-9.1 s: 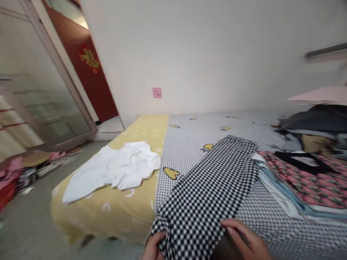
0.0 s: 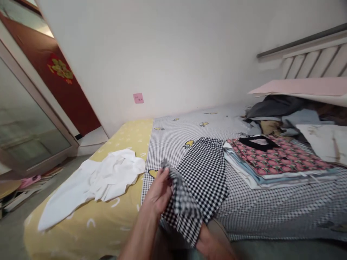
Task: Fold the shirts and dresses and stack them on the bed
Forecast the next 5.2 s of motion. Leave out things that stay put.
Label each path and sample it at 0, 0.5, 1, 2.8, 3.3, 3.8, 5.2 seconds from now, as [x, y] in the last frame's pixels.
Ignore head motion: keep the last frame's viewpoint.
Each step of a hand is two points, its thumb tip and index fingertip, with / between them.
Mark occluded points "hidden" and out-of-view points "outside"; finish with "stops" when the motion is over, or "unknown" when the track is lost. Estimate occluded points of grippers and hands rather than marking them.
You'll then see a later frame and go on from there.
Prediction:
black and white checkered garment: [195, 184] [193, 185] [192, 182] [179, 201] [182, 198] [159, 217] [194, 179]
left hand: [168, 169]/[168, 166] [161, 214]/[161, 214] [170, 218]/[171, 221] unknown

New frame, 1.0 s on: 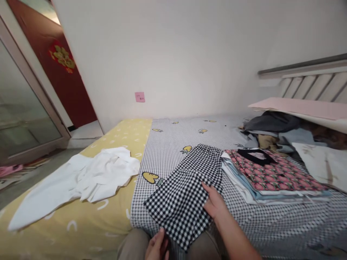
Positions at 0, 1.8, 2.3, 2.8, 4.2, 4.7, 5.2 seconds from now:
black and white checkered garment: [187, 189] [171, 209] [175, 205] [149, 224] [190, 186] stops
right hand: [201, 181]/[203, 175] [214, 196]/[218, 194] [208, 177]/[210, 175] [146, 238]/[135, 213] [217, 180]/[216, 169] [191, 187]/[188, 182] [176, 197]/[175, 182]

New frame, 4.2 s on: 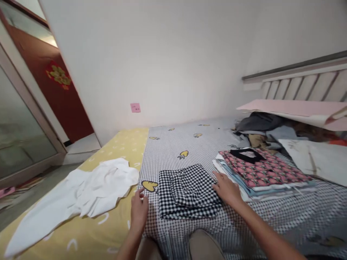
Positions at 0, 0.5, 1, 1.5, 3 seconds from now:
right hand: [213, 181]/[211, 171] [189, 191]/[186, 186] [176, 202]/[174, 188] [183, 172]/[181, 164] [230, 214]/[228, 206]

